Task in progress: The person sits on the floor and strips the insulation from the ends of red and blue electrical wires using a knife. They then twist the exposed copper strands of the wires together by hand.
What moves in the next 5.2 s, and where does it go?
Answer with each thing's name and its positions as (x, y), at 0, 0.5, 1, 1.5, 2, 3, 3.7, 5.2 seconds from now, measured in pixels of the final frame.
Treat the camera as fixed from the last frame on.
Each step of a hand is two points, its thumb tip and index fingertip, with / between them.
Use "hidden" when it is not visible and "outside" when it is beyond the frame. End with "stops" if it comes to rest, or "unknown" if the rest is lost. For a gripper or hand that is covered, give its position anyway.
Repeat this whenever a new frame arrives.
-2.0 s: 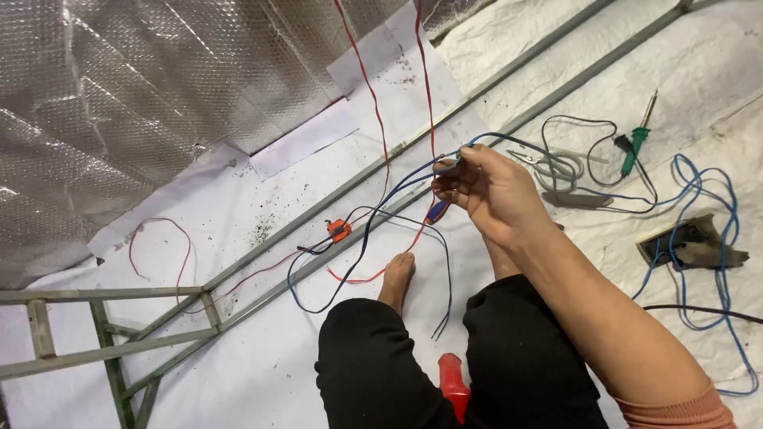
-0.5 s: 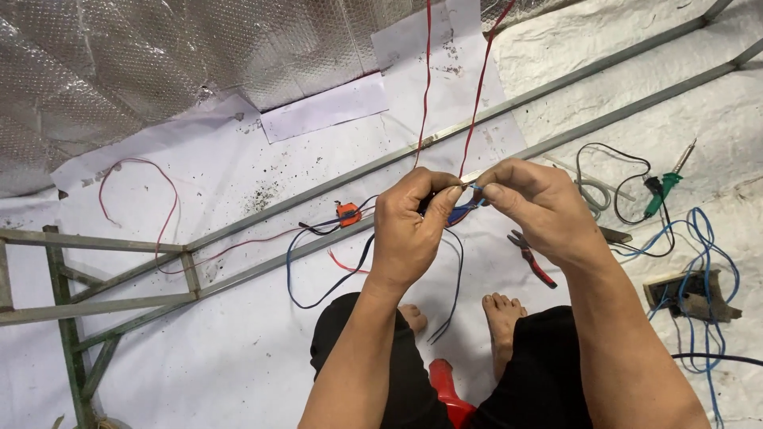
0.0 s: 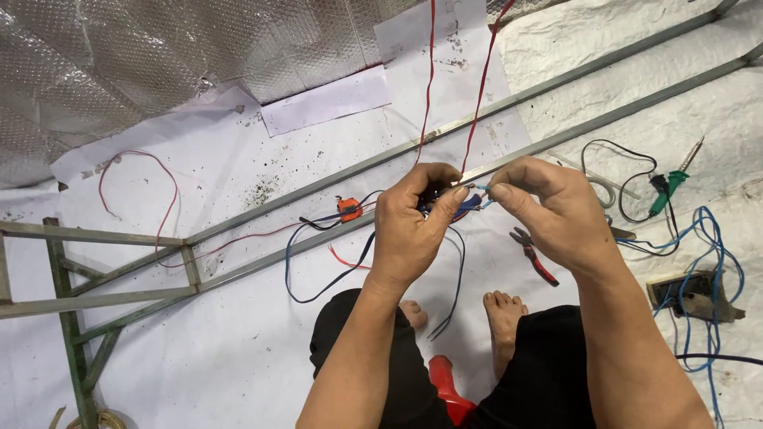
blue electrical wire: (476, 188) (482, 193) (484, 201) (486, 209) (494, 222) (493, 219) (492, 224) (493, 212)
left hand: (463, 189)/(456, 179) (468, 194)/(464, 181) (473, 200)/(479, 195) (478, 207)/(487, 201) (484, 217)/(485, 227) (480, 212)/(494, 224) (485, 213)/(488, 230) (490, 227)/(487, 211)
right hand: (493, 184)/(488, 189) (495, 182)/(492, 186) (494, 191)/(492, 194) (497, 205)/(493, 209) (499, 218)/(499, 225) (500, 216)/(498, 225) (496, 214)/(495, 224) (503, 219)/(501, 219)

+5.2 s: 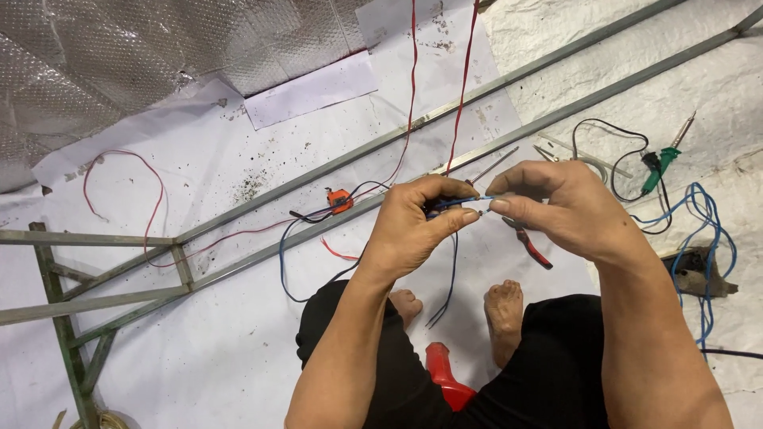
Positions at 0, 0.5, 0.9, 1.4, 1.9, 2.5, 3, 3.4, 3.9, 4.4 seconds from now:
blue electrical wire: (482, 198) (480, 203) (485, 205) (484, 213) (484, 204) (481, 189) (519, 143) (515, 142) (504, 171) (549, 125)
left hand: (479, 214)/(475, 197) (469, 216)/(474, 197) (476, 219)/(478, 195) (473, 230)/(480, 204) (471, 217)/(474, 197) (462, 202)/(461, 176) (431, 190)/(434, 178) (422, 182)/(431, 181) (437, 194)/(446, 200) (436, 194)/(439, 195)
right hand: (492, 204)/(490, 204) (490, 211)/(497, 213) (497, 214)/(500, 221) (493, 224)/(498, 228) (492, 215)/(494, 221) (499, 196)/(496, 201) (584, 136)/(579, 138) (577, 130)/(565, 136) (534, 171)/(530, 163) (669, 103)/(692, 74)

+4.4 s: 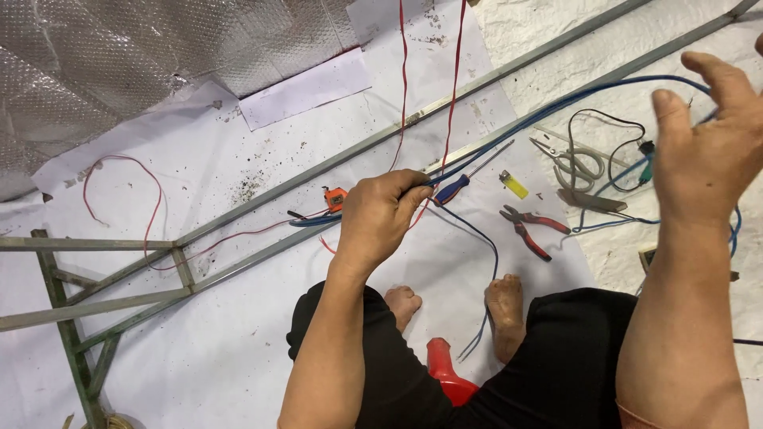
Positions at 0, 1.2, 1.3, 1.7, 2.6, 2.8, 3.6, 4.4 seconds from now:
blue electrical wire: (536, 114) (509, 131) (513, 138) (507, 161) (497, 144) (511, 155) (513, 134) (510, 139)
left hand: (426, 188)/(429, 189) (437, 187)/(439, 190) (443, 191)/(444, 196) (450, 198)/(452, 202) (445, 177)/(455, 166) (492, 202)/(508, 199) (433, 168)/(449, 156) (445, 175)/(451, 161)
right hand: (657, 89)/(678, 59) (528, 129)/(529, 122) (518, 133)/(504, 129) (523, 132)/(502, 139) (528, 117)/(531, 132) (538, 107)/(542, 117) (596, 102)/(567, 114) (629, 94)/(571, 94)

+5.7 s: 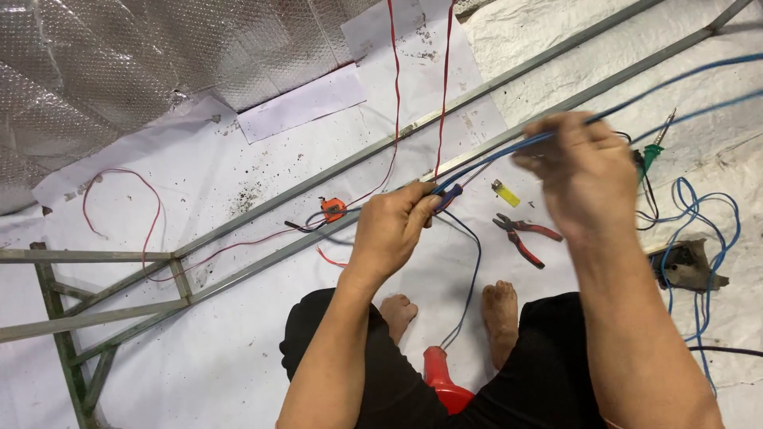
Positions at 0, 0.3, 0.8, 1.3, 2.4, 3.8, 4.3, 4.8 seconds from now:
blue electrical wire: (495, 156) (492, 167) (525, 169) (499, 139) (512, 157) (522, 167) stops
left hand: (437, 197)/(440, 196) (428, 209)/(435, 220) (424, 216)/(409, 236) (411, 186)/(422, 190) (443, 218)/(447, 206) (467, 214)/(464, 233) (439, 224)/(451, 226) (422, 185)/(430, 180)
right hand: (570, 113)/(553, 125) (539, 135)/(529, 136) (632, 98)/(618, 107) (587, 113)/(570, 121) (572, 111)/(575, 121) (581, 98)/(586, 91) (587, 110)/(580, 102) (481, 157)/(470, 162)

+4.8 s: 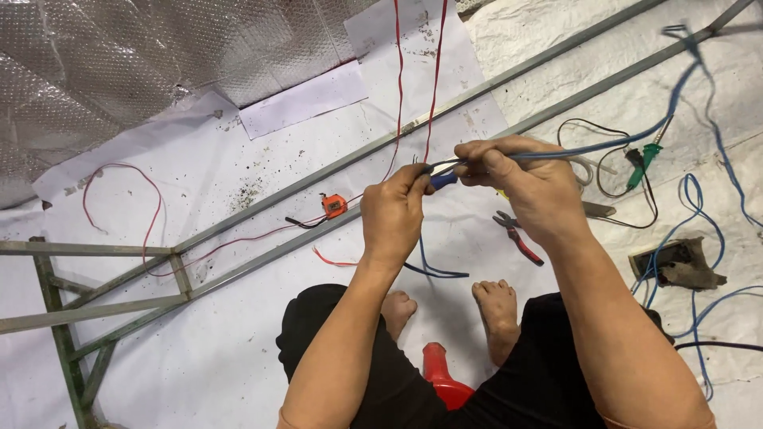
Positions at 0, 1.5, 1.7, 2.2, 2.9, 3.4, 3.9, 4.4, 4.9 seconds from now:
blue electrical wire: (525, 155) (493, 178) (519, 162) (518, 196) (494, 186) (523, 205) (494, 173) (569, 166) (571, 172)
left hand: (423, 180)/(431, 175) (462, 209)/(484, 221) (473, 215)/(496, 221) (482, 244)/(484, 232) (460, 219)/(463, 215) (472, 233)/(470, 250) (469, 181)/(469, 194) (536, 191)/(558, 205) (550, 198)/(568, 201)
right hand: (483, 150)/(471, 155) (532, 144)/(532, 148) (619, 107)/(606, 109) (541, 132)/(517, 147) (545, 135)/(527, 135) (554, 137)/(540, 133) (539, 128)/(527, 131) (618, 114)/(607, 90) (592, 118)/(582, 115)

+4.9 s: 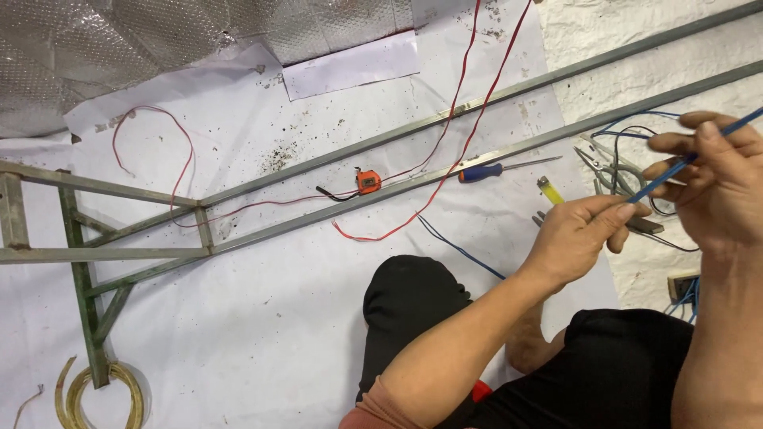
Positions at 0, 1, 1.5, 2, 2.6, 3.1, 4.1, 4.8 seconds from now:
blue electrical wire: (658, 181) (614, 189) (541, 217) (517, 217) (499, 241) (524, 208) (525, 210) (539, 219)
left hand: (631, 205)/(649, 212) (520, 219)/(517, 222) (500, 214)/(505, 225) (405, 142)/(355, 133) (517, 208)/(540, 201) (530, 215)/(529, 206) (518, 209)/(530, 221) (531, 230)/(540, 245)
right hand: (697, 124)/(682, 120) (694, 136)/(691, 119) (561, 196)/(565, 175) (538, 231)/(515, 221) (548, 196)/(544, 168) (547, 192)/(546, 199) (565, 194)/(556, 189) (571, 192)/(561, 197)

